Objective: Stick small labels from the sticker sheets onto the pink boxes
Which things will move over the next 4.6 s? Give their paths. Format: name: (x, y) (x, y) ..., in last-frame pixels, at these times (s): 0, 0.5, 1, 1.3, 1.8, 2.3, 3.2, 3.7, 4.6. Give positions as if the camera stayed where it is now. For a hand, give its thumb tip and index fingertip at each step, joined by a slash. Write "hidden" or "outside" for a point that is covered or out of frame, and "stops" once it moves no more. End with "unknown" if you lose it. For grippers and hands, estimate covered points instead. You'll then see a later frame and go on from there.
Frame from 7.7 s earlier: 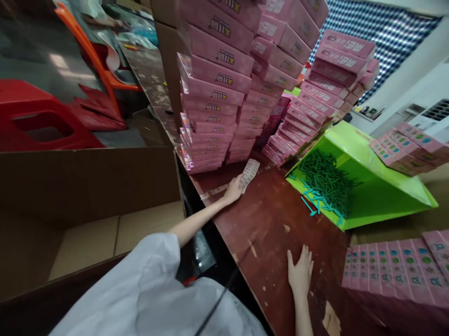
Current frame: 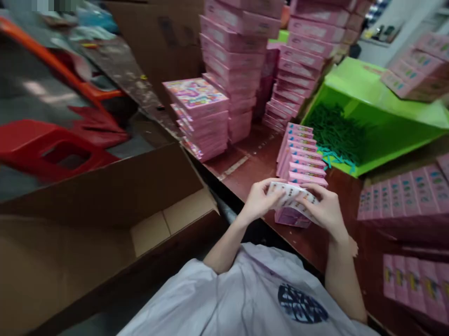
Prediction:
white sticker sheet: (291, 197) (305, 208) (288, 200) (287, 199) (285, 202) (286, 204) (287, 209) (298, 207) (296, 200)
left hand: (287, 190)/(286, 180) (288, 187)/(289, 188) (269, 180)/(266, 181) (265, 178)/(262, 179) (265, 182)/(263, 182) (266, 183)/(262, 184) (266, 186)/(264, 187) (270, 185)/(268, 187) (272, 183)/(270, 185)
right hand: (297, 197)/(299, 187) (307, 197)/(306, 198) (308, 200)/(306, 197) (311, 197)/(308, 196) (308, 203)/(305, 201) (308, 200)/(305, 200) (318, 194)/(321, 180) (318, 195)/(315, 199) (306, 195)/(302, 194)

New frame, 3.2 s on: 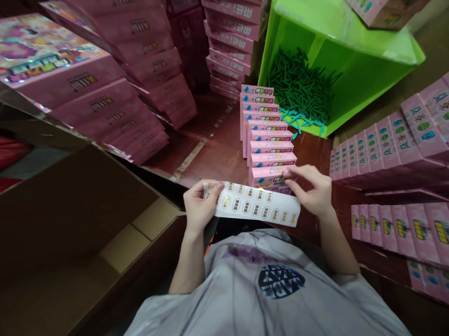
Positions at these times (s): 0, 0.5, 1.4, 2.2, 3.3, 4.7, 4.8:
white sticker sheet: (254, 203) (263, 202) (259, 195) (261, 194) (268, 190) (271, 179) (272, 179)
left hand: (222, 184)/(220, 185) (227, 182)/(226, 183) (227, 180)/(226, 182) (228, 179)/(227, 180) (234, 175)/(234, 178) (242, 166)/(241, 169) (243, 166)/(242, 169)
right hand: (284, 181)/(284, 163) (282, 183)/(280, 189) (268, 188)/(265, 187) (272, 147)/(271, 124) (277, 129)/(280, 128) (272, 125)/(275, 125) (269, 118)/(274, 117)

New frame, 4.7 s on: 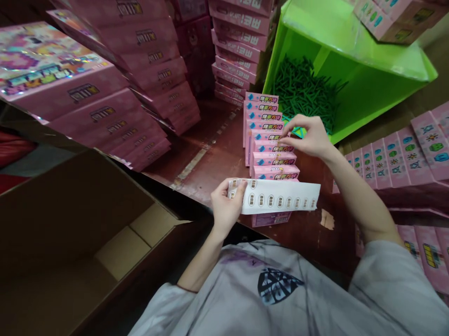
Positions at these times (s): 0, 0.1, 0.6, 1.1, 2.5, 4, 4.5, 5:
white sticker sheet: (275, 197) (276, 197) (273, 192) (268, 185) (268, 184) (268, 194) (258, 187) (255, 175)
left hand: (246, 182)/(244, 184) (246, 182)/(245, 184) (245, 178)/(243, 180) (238, 172)/(238, 176) (225, 166)/(232, 179) (219, 163)/(227, 170) (213, 162)/(221, 168) (201, 159)/(216, 166)
right hand: (278, 142)/(281, 141) (275, 133)/(280, 131) (264, 150)/(260, 140) (269, 133)/(270, 136) (263, 110)/(266, 109) (254, 110)/(245, 104) (258, 103)/(254, 92) (252, 130)/(249, 121)

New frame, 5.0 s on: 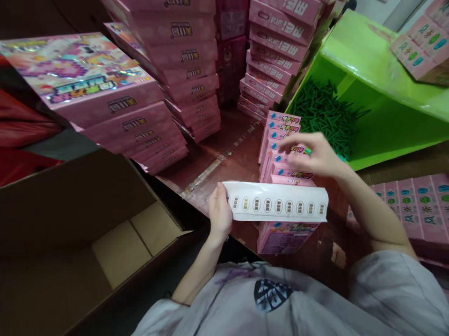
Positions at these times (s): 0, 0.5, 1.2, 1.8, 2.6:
white sticker sheet: (275, 203) (277, 227) (263, 246) (260, 238) (254, 215)
left hand: (223, 180)/(235, 186) (251, 215)/(244, 203) (227, 218)/(226, 217) (224, 209)/(221, 210) (222, 195)/(220, 197)
right hand: (283, 160)/(278, 147) (300, 211)/(301, 213) (300, 223)/(296, 215) (307, 217)/(306, 213) (295, 194)/(294, 196)

